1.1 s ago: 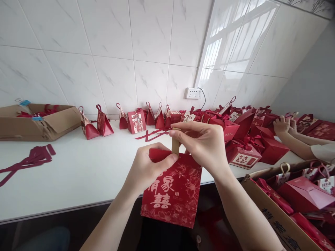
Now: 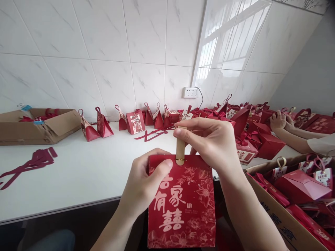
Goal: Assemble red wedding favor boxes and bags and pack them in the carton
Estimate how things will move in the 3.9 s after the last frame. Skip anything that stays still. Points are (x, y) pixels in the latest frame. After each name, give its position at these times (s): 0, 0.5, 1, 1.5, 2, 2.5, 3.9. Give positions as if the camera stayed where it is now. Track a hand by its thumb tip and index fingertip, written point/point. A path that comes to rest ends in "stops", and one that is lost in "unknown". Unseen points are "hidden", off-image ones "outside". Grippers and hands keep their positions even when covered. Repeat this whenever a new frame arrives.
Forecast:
red floral favor bag with gold loop handle: (181, 201) (167, 163) (164, 167) (175, 178) (177, 193) (176, 192) (204, 205)
left hand: (172, 159)/(173, 167) (165, 167)/(172, 154) (184, 182)/(181, 161) (175, 158)/(172, 149) (171, 156)/(174, 154) (172, 159)/(173, 164) (195, 174)/(191, 171)
right hand: (176, 129)/(174, 128) (187, 128)/(186, 123) (172, 145)/(181, 157) (177, 148)/(173, 150) (169, 144)/(166, 135) (174, 147)/(168, 138) (198, 136)/(178, 123)

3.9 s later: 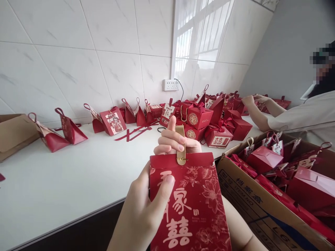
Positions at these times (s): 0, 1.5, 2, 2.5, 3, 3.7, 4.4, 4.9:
red floral favor bag with gold loop handle: (187, 206) (192, 206) (192, 205) (191, 206) (185, 202) (169, 176) (178, 201) (199, 204)
left hand: (176, 174)/(174, 170) (168, 190)/(177, 166) (167, 193)/(181, 170) (166, 192)/(179, 167) (167, 191)/(180, 166) (150, 175)/(153, 149) (192, 217)/(182, 168) (184, 186)/(178, 172)
right hand: (177, 131)/(155, 120) (182, 146)/(178, 119) (182, 144)/(181, 124) (177, 143)/(175, 127) (174, 146)/(168, 130) (165, 135)/(156, 131) (173, 133)/(173, 134) (187, 134)/(187, 130)

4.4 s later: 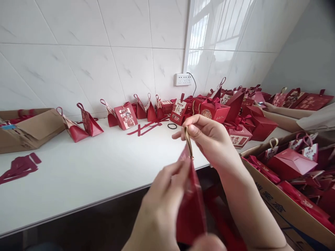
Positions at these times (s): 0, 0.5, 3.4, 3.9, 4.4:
red floral favor bag with gold loop handle: (191, 199) (213, 204) hidden hidden hidden
left hand: (207, 218)/(194, 165) (196, 184)/(189, 168) (195, 156)/(197, 154) (197, 173)/(192, 154) (115, 149)/(111, 141)
right hand: (186, 128)/(186, 129) (201, 130)/(202, 125) unknown

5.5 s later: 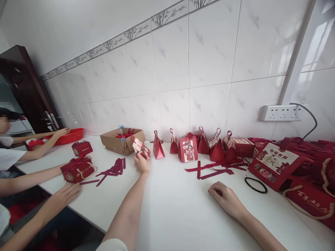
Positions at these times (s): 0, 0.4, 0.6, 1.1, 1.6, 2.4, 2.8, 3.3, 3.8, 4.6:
red and cream favor box with cartoon couple: (141, 149) (168, 147) (203, 184) (214, 192) (216, 196) (216, 196) (216, 196) (218, 196) (220, 198) (220, 199)
left hand: (147, 154)/(143, 152) (166, 157)/(149, 149) (194, 181)/(195, 167) (207, 175)/(205, 164) (215, 168)/(215, 172) (215, 167)/(215, 172) (214, 170)/(216, 173) (215, 176)/(211, 165) (219, 178)/(217, 177) (219, 177)/(219, 179)
right hand: (210, 188)/(211, 195) (214, 179)/(211, 184) (229, 175)/(226, 169) (226, 178)/(228, 166) (222, 179)/(216, 174) (222, 179)/(218, 177) (222, 176)/(221, 172) (222, 176)/(221, 175) (224, 177)/(224, 177) (226, 178)/(225, 178)

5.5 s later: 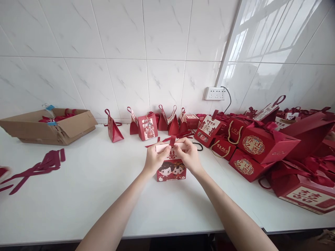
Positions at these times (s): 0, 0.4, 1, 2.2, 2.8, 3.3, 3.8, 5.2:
red and cream favor box with cartoon couple: (171, 164) (171, 164) (176, 170) (178, 149) (184, 150) (177, 146) (169, 156) (173, 174)
left hand: (171, 147)/(171, 149) (171, 147)/(171, 149) (179, 152)/(180, 153) (154, 138)/(158, 134) (172, 151)/(171, 132) (163, 140)/(169, 136) (162, 142)/(164, 144) (169, 145)/(168, 148)
right hand: (175, 144)/(176, 146) (173, 145)/(174, 143) (178, 146)/(177, 142) (182, 142)/(181, 143) unknown

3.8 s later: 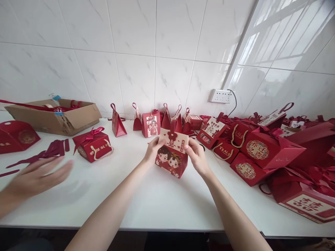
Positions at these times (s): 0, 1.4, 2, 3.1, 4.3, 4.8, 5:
red and cream favor box with cartoon couple: (172, 153) (176, 171) (176, 171) (176, 173) (188, 189) (172, 158) (195, 170)
left hand: (166, 139)/(167, 141) (173, 142)/(172, 146) (173, 142)/(171, 149) (174, 147)/(172, 148) (167, 152)/(166, 158) (161, 141)/(159, 146) unknown
right hand: (182, 144)/(179, 144) (177, 149)/(177, 150) (178, 149)/(181, 155) (177, 148)/(180, 153) (201, 141)/(203, 161) (186, 149)/(191, 137) (186, 186)/(194, 158)

